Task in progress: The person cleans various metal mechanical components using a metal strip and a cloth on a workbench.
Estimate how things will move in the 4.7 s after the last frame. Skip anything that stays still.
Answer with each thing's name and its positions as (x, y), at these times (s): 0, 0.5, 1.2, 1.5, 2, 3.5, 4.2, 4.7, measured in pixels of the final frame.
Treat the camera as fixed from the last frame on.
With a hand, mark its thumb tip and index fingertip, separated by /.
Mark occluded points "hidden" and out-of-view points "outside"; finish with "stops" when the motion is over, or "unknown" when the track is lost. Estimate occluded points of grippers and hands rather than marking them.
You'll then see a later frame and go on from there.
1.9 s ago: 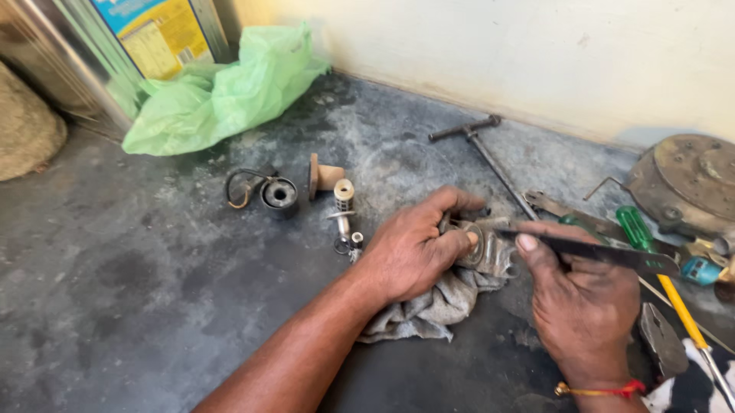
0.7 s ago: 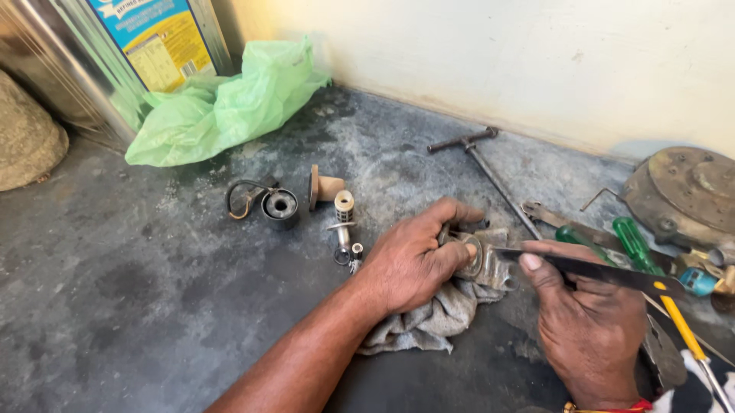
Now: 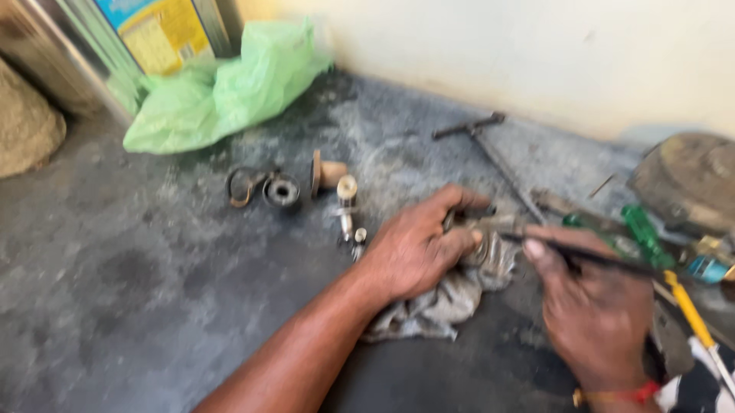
hacksaw blade metal strip: (589, 255) (609, 268) (596, 267) (592, 266) (591, 262) (581, 266) (562, 283) (566, 290)
right hand: (536, 248)/(537, 240) (538, 254)/(539, 239) (533, 256)/(534, 246) (530, 259)/(531, 245) (521, 269)/(520, 259) (518, 244)/(528, 237) (515, 252)/(522, 251) (504, 267)/(507, 278)

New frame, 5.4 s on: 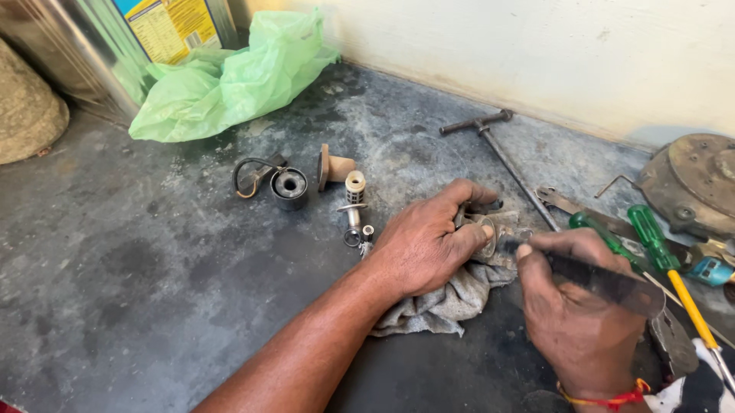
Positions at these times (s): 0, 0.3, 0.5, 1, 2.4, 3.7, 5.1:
hacksaw blade metal strip: (586, 273) (579, 278) (623, 288) (621, 280) (636, 287) (618, 280) (586, 280)
right hand: (528, 247)/(533, 246) (522, 273)/(521, 271) (552, 262)/(559, 261) (537, 254)/(546, 249) (545, 248)/(555, 246) (542, 244)/(553, 241) (522, 254)/(529, 247)

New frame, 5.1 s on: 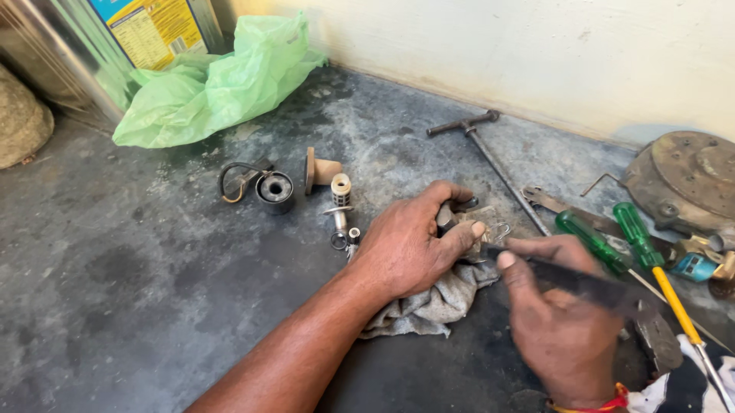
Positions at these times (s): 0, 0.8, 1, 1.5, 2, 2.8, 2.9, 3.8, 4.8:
hacksaw blade metal strip: (570, 280) (589, 286) (585, 284) (578, 282) (568, 290) (590, 282) (601, 285) (571, 280) (595, 282)
right hand: (507, 254)/(514, 248) (516, 254)/(524, 248) (521, 250)/(529, 248) (517, 250)/(525, 247) (506, 262)/(509, 259) (524, 260)/(530, 252) (526, 262)/(531, 256) (517, 259)/(522, 258) (533, 264)/(537, 261)

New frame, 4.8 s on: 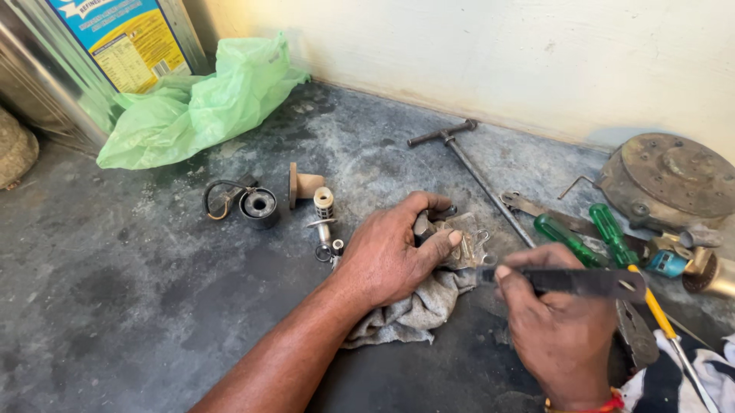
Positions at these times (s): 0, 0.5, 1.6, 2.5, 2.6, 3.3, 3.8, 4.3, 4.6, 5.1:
hacksaw blade metal strip: (563, 281) (601, 286) (629, 288) (602, 275) (602, 275) (598, 273) (555, 279) (591, 274) (603, 277) (613, 283)
cast metal valve body: (448, 244) (450, 242) hidden (439, 228) (439, 228) (439, 231) (438, 246) (453, 240) (452, 231) (449, 234)
left hand: (460, 240)/(443, 206) (457, 237)/(443, 204) (461, 262)/(493, 205) (435, 223)/(430, 161) (436, 226)/(430, 162) (435, 249)/(449, 194) (448, 226)/(426, 189) (457, 247)/(449, 182) (450, 241)/(441, 191) (450, 231)/(455, 178)
right hand: (505, 266)/(509, 263) (526, 255)/(534, 251) (559, 254)/(573, 251) (539, 254)/(550, 246) (536, 254)/(548, 247) (534, 252)/(546, 245) (484, 275)/(497, 264) (533, 252)/(532, 239) (544, 250)/(543, 238) (546, 253)/(563, 240)

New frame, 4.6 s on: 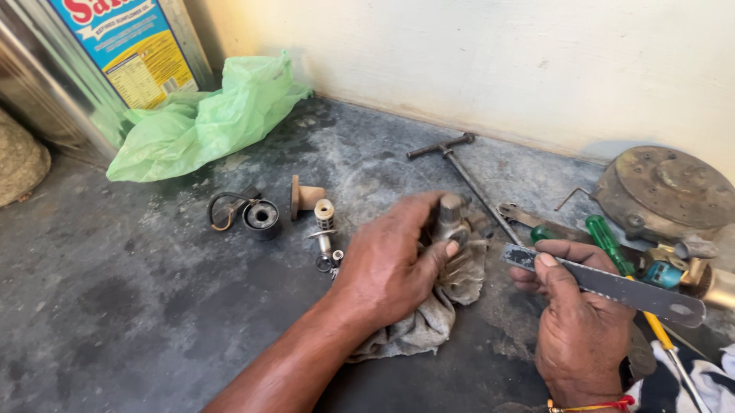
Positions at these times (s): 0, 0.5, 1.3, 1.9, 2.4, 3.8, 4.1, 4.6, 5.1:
hacksaw blade metal strip: (605, 285) (615, 291) (553, 279) (539, 283) (504, 293) (527, 247) (524, 246) (509, 249) (510, 249)
grey cloth rag: (428, 314) (411, 319) (391, 327) stops
left hand: (452, 249)/(443, 199) (452, 238)/(457, 186) (431, 267)/(441, 186) (450, 294)/(435, 186) (446, 302)/(436, 187) (455, 306)/(432, 193) (456, 305)/(436, 194) (455, 308)/(438, 193) (453, 306)/(444, 192)
right hand: (546, 257)/(545, 246) (548, 260)/(564, 247) (494, 276)/(494, 267) (483, 271)/(483, 258) (465, 274)/(465, 260) (480, 258)/(491, 252) (481, 253)/(492, 251) (466, 260)/(470, 255) (460, 262)/(467, 262)

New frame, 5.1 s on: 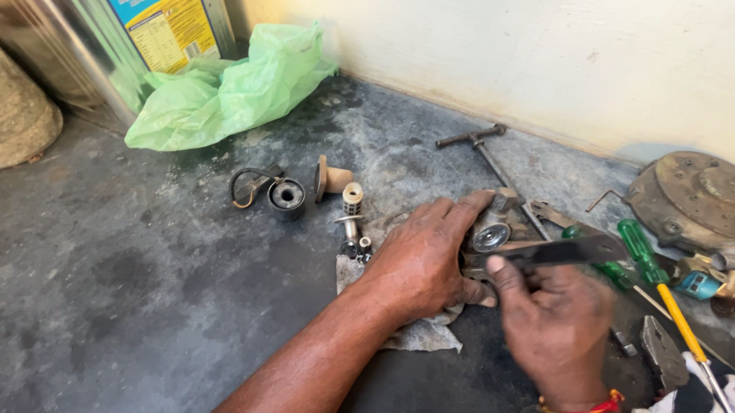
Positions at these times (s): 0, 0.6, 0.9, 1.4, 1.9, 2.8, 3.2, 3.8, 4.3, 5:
hacksaw blade metal strip: (554, 252) (567, 258) (571, 256) (575, 248) (583, 247) (569, 252) (566, 243) (555, 274) (560, 308) (539, 329)
left hand: (488, 307)/(485, 188) (491, 306)/(465, 189) (493, 306)/(463, 189) (488, 312)/(477, 187) (485, 297)/(472, 190) stops
right hand: (498, 262)/(504, 262) (509, 265)/(521, 275) (509, 266)/(515, 263) (510, 262)/(517, 255) (517, 256)/(522, 260) (500, 259)/(507, 249) (501, 252)/(509, 243) (493, 274)/(498, 263) (494, 292)/(491, 276) (501, 303)/(495, 278)

